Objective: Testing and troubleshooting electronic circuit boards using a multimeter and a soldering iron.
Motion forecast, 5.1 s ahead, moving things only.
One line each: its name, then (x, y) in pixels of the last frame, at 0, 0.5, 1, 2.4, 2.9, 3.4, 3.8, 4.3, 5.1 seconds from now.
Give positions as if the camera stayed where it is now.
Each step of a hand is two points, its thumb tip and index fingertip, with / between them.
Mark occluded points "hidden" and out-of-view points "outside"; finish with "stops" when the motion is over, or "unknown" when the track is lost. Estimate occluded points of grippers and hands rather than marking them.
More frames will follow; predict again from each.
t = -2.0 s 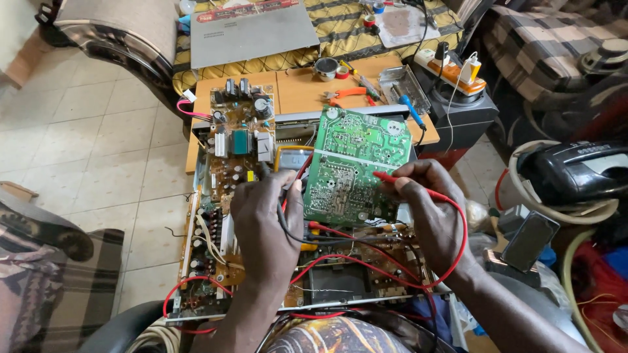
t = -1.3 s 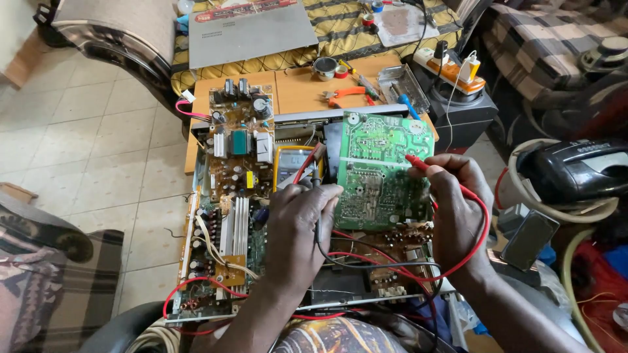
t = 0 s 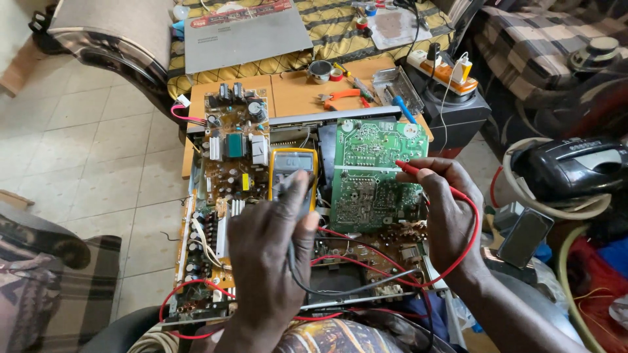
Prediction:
red multimeter probe: (414, 172) (409, 196) (418, 201) (414, 201) stops
black multimeter probe: (289, 230) (351, 218) (350, 212) (346, 209) (347, 211) (348, 213) stops
left hand: (312, 215)/(299, 177) (363, 210)/(359, 199) (365, 210)/(364, 190) (361, 211)/(362, 192) (362, 212)/(363, 195) stops
right hand: (425, 174)/(411, 165) (415, 199)/(407, 192) (402, 199)/(402, 200) (399, 202)/(398, 202) stops

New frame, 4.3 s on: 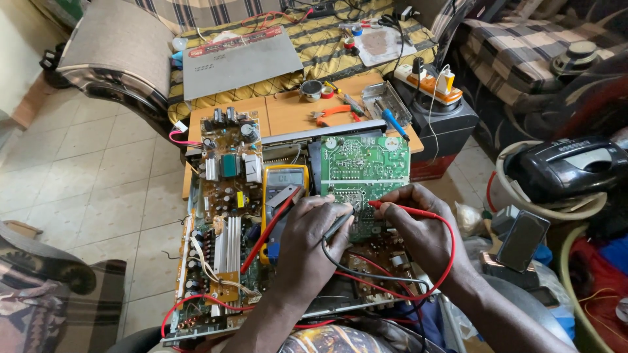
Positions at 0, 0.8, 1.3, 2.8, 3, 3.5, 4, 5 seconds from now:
red multimeter probe: (394, 207) (394, 207) (394, 206) (395, 185) (392, 188) (392, 188) (389, 192) (388, 193)
black multimeter probe: (338, 224) (338, 223) (337, 223) (358, 237) stops
left hand: (350, 223)/(350, 207) (351, 223)/(350, 206) (350, 223)/(351, 206) (358, 241)/(369, 217) stops
right hand: (383, 206)/(380, 210) (385, 208)/(380, 210) (383, 208)/(381, 211) (387, 183)/(384, 183) (382, 187)/(379, 189) (383, 186)/(380, 188) (376, 192)/(376, 197) (376, 194)/(375, 199)

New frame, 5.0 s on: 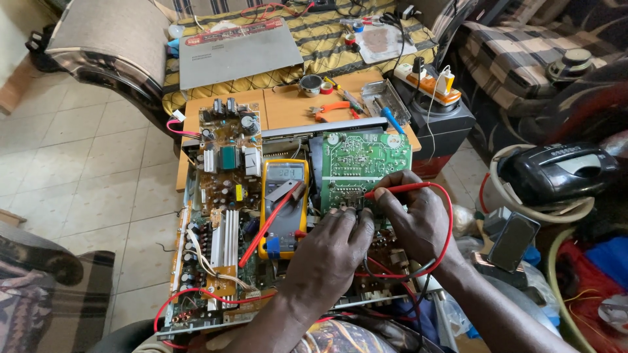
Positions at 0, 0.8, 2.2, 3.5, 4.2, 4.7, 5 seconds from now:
black multimeter probe: (359, 232) (358, 232) (357, 231) (344, 229) stops
left hand: (357, 237)/(369, 211) (355, 236)/(368, 210) (358, 235)/(367, 210) (348, 233)/(351, 206) stops

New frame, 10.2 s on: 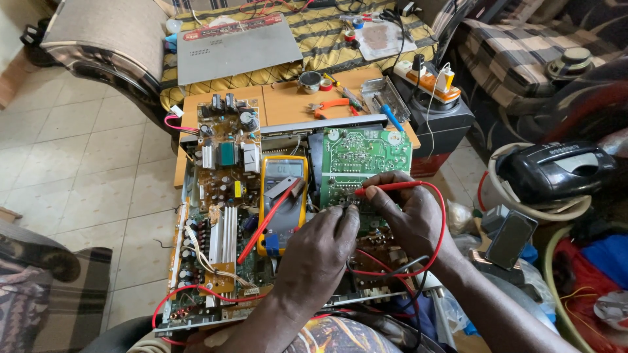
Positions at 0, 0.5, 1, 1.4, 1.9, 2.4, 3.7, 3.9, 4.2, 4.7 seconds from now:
red multimeter probe: (383, 188) (383, 188) (383, 188) (386, 187) (384, 188) (384, 188) (392, 206) (386, 202) stops
black multimeter probe: (345, 227) (345, 227) (345, 227) (345, 226) (345, 226) (345, 226) (325, 222) stops
left hand: (345, 231)/(353, 206) (344, 232)/(352, 206) (344, 230)/(352, 205) (344, 232)/(352, 205) (342, 231)/(352, 205) (343, 231)/(352, 204) (333, 214)/(335, 197) stops
right hand: (368, 189)/(365, 190) (368, 189)/(366, 190) (369, 188)/(366, 189) (374, 187)/(371, 190) (372, 187)/(370, 192) (372, 187)/(370, 191) (374, 209)/(374, 207) (369, 206)/(369, 203) (369, 205)/(370, 204) (371, 203)/(374, 204)

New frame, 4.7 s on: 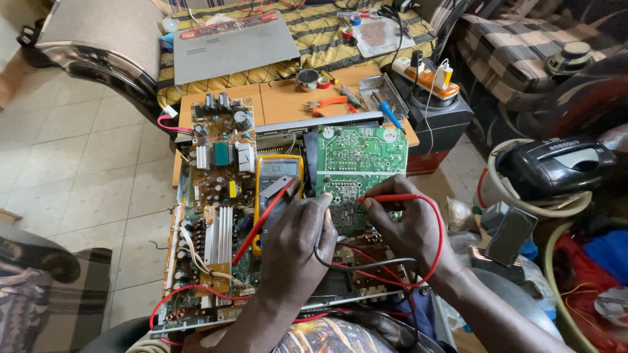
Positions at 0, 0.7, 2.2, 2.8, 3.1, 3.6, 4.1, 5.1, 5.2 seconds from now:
red multimeter probe: (386, 198) (376, 208) (381, 216) (367, 228) (364, 230) (368, 227) (366, 227) (354, 241) (354, 241)
black multimeter probe: (321, 223) (319, 222) (316, 288) (322, 291) (320, 284) stops
small dark blue component: hidden hidden hidden hidden hidden (227, 223) (236, 218) (327, 224) (329, 224)
left hand: (326, 214)/(328, 194) (326, 214)/(328, 195) (312, 288)/(316, 267) (305, 281)/(322, 265) (253, 252)/(254, 234) (236, 232)/(233, 213) (242, 225)/(236, 210) (333, 236)/(330, 213) (335, 236)/(331, 213)
right hand: (366, 201)/(369, 202) (362, 216)/(363, 217) (363, 221)/(368, 227) (346, 237)/(352, 235) (352, 240)/(347, 231) (368, 230)/(360, 218) (380, 212)/(370, 205) (354, 228)/(355, 216) (353, 229)/(354, 212)

